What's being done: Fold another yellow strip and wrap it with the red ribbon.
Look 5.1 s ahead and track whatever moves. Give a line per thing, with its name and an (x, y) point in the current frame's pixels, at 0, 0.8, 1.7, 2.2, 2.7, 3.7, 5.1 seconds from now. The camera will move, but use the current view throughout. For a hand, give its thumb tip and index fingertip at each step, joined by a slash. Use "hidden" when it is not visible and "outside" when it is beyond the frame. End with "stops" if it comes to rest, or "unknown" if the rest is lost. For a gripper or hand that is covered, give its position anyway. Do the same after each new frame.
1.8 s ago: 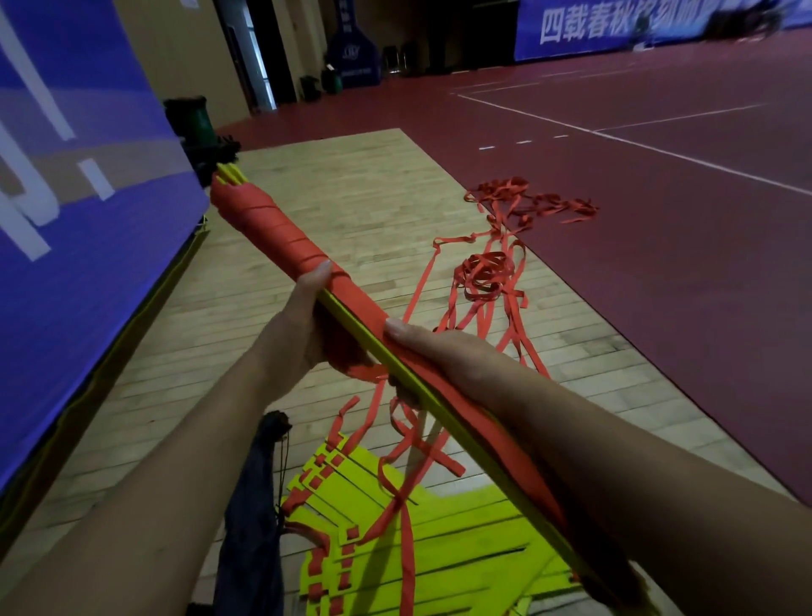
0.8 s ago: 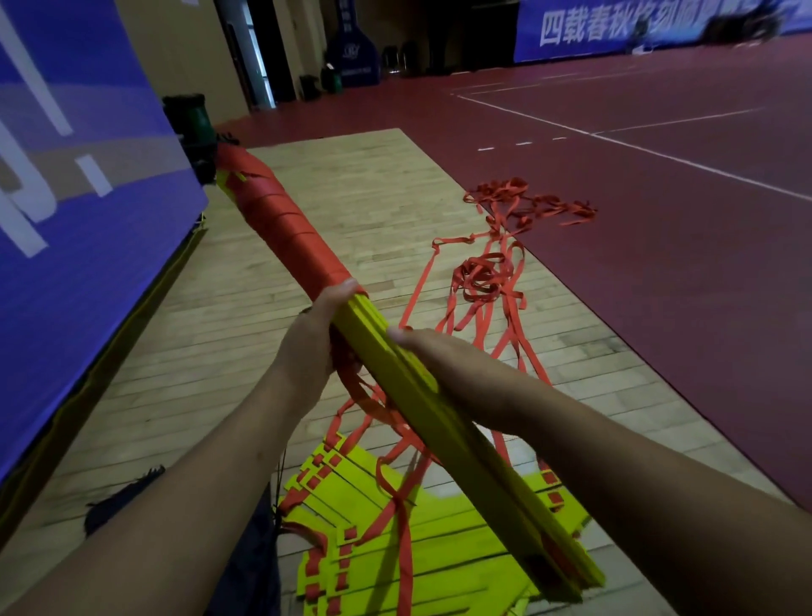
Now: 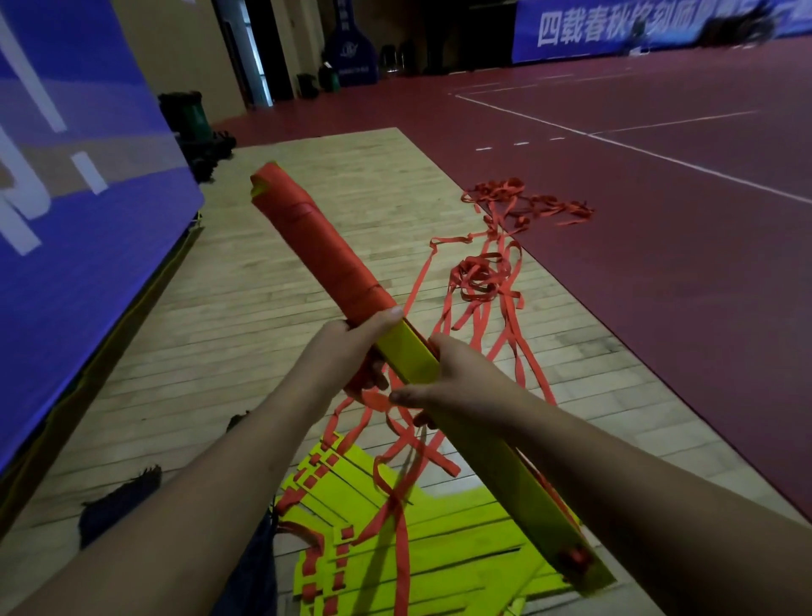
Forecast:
bundle of yellow strips with red ribbon: (396, 337) (369, 298) (363, 325) (376, 328) (355, 323) (346, 315) (369, 316)
left hand: (403, 309)/(396, 342) (357, 268)/(368, 333) (352, 276)/(370, 306) (372, 295)/(370, 341) (364, 293)/(363, 333) (364, 299)/(380, 317) (378, 292)/(375, 336)
right hand: (393, 396)/(410, 361) (399, 312)/(400, 361) (383, 349)/(380, 387) (384, 358)/(408, 380) (377, 401)/(396, 364) (360, 398)/(359, 415) (384, 383)/(404, 363)

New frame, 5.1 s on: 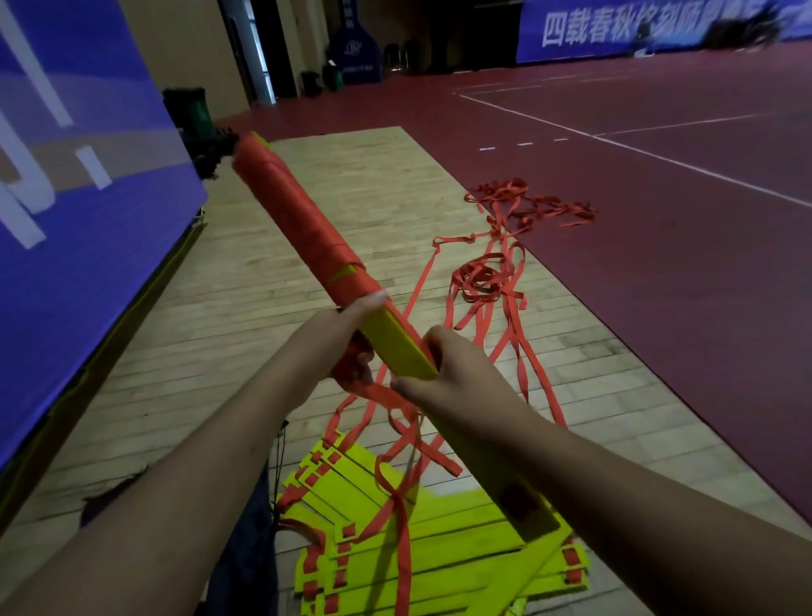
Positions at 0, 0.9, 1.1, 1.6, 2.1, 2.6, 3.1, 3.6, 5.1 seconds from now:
bundle of yellow strips with red ribbon: (377, 315) (373, 304) (351, 298) (338, 281) (323, 277) (362, 295) (330, 284) (354, 288) (362, 287)
left hand: (386, 290)/(382, 335) (390, 291)/(383, 337) (388, 287)/(383, 333) (352, 264)/(372, 311) (356, 271)/(351, 302) (365, 262)/(372, 313) (356, 265)/(360, 304) (352, 264)/(371, 309) (363, 269)/(379, 323)
right hand: (392, 381)/(411, 362) (385, 369)/(414, 364) (395, 375)/(420, 351) (388, 385)/(399, 388) (365, 390)/(390, 358) (369, 387)/(378, 391) (367, 389)/(397, 362) (379, 397)/(384, 391) (382, 376)/(398, 377)

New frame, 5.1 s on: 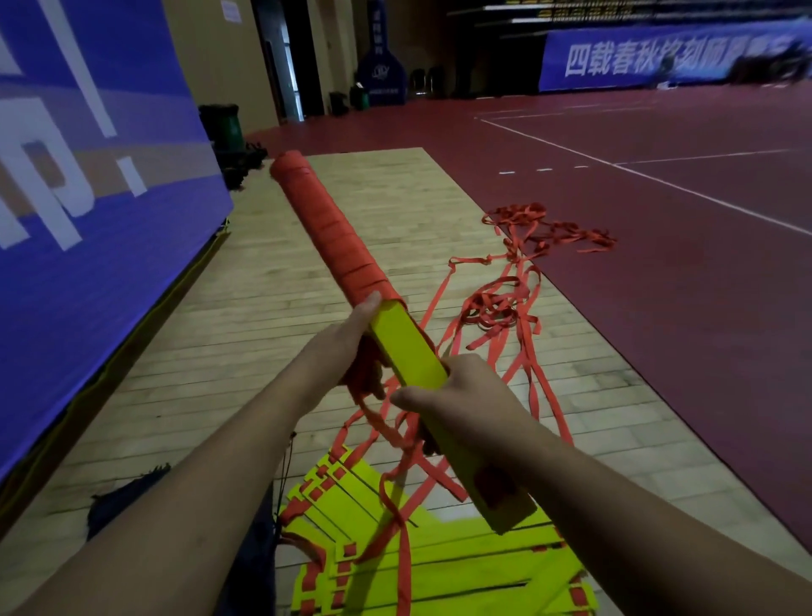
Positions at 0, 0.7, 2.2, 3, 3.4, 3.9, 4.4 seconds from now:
bundle of yellow strips with red ribbon: (381, 307) (371, 303) (403, 278) (375, 251) (349, 255) (385, 259) (326, 274)
left hand: (383, 290)/(395, 343) (362, 278)/(400, 324) (420, 318)/(425, 339) (385, 320)/(398, 363) (394, 315)/(385, 332) (422, 299)/(425, 351) (393, 345)/(403, 330)
right hand: (395, 396)/(411, 398) (384, 376)/(398, 400) (407, 362)/(429, 355) (400, 373)/(425, 365) (387, 393)/(404, 370) (428, 375)/(450, 384) (390, 434)/(396, 442)

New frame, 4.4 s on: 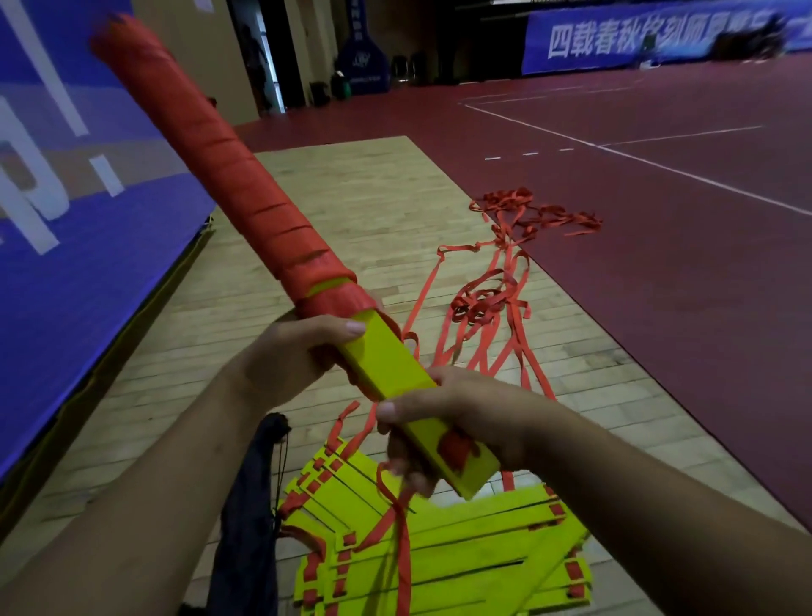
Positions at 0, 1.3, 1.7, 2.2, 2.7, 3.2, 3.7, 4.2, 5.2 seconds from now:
bundle of yellow strips with red ribbon: (302, 264) (313, 287) (379, 292) (411, 306) (477, 354) (497, 327) (502, 348) (499, 331) (496, 357)
left hand: (373, 332)/(386, 317) (341, 311)/(364, 312) (412, 309)/(405, 345) (440, 371)/(441, 379) (499, 419)/(504, 420) (524, 467)/(473, 462) (511, 460)/(523, 464) (517, 449)/(460, 467) (507, 484)/(519, 483)
right hand: (375, 421)/(382, 429) (344, 399)/(364, 408) (404, 393)/(429, 388) (469, 284)/(430, 344) (458, 286)/(448, 307) (472, 295)/(476, 305) (487, 263)/(471, 300) (472, 292)/(478, 303) (463, 287)/(462, 306)

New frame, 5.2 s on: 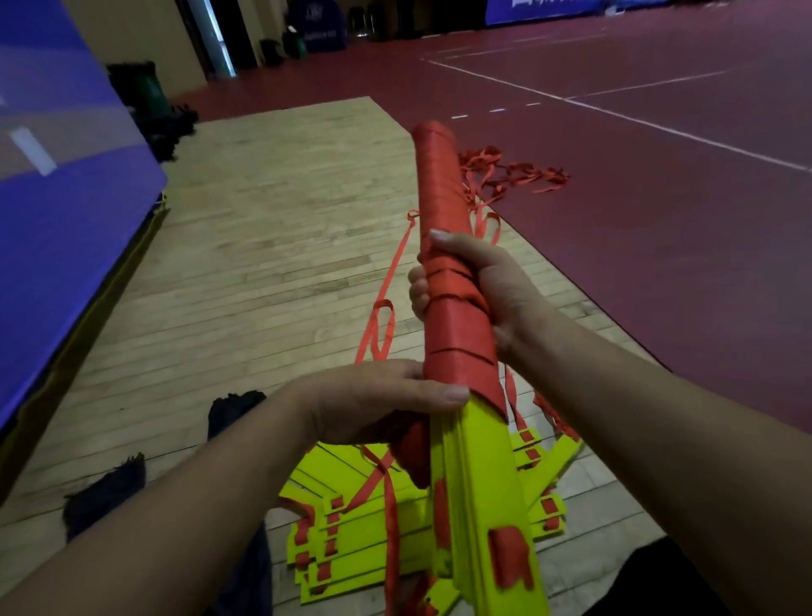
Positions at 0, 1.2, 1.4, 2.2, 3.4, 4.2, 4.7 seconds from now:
bundle of yellow strips with red ribbon: (455, 305) (472, 254) (471, 254) (487, 271) (487, 256) (497, 254) (494, 253)
left hand: (465, 424)/(484, 425) (491, 417)/(439, 433) (485, 415)/(442, 420) (497, 425)/(451, 423) (503, 423)/(503, 423) (498, 450)/(514, 440) (514, 446)/(467, 451)
right hand: (421, 238)/(422, 259) (435, 222)/(452, 230) (443, 225)/(461, 233) (465, 223)/(468, 242) (494, 195)/(453, 231) (498, 190)/(460, 221) (461, 239)/(468, 252)

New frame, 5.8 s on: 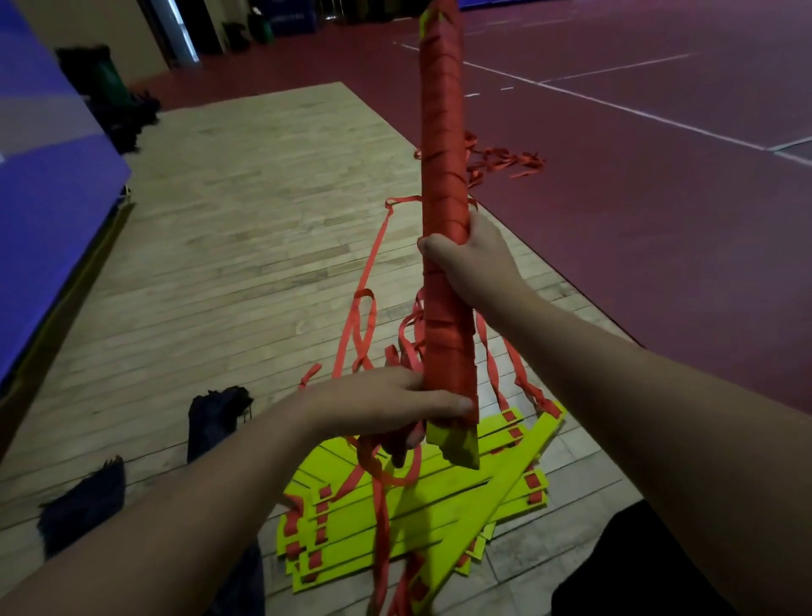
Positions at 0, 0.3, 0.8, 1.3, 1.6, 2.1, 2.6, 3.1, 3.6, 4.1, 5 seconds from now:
bundle of yellow strips with red ribbon: (447, 235) (434, 215) (442, 218) (427, 206) (431, 221) (435, 199) (423, 213) (414, 245) (421, 258) (415, 256) (410, 236)
left hand: (481, 411)/(430, 436) (473, 423)/(465, 414) (443, 429)/(439, 425) (455, 399)/(432, 396) (454, 407)/(444, 424) (424, 385)/(427, 372) (440, 392)/(409, 400) (438, 405)/(434, 395) (452, 384)/(423, 384) (438, 387)/(420, 400) (436, 384)/(409, 387)
right hand: (421, 241)/(433, 232) (400, 206)/(439, 191) (401, 223)/(416, 237) (399, 187)/(394, 203) (394, 237)/(399, 244) (412, 185)/(411, 188) (403, 238)/(409, 234) (431, 239)/(382, 232) (393, 245)/(388, 242) (398, 226)/(390, 228) (379, 207)/(385, 226)

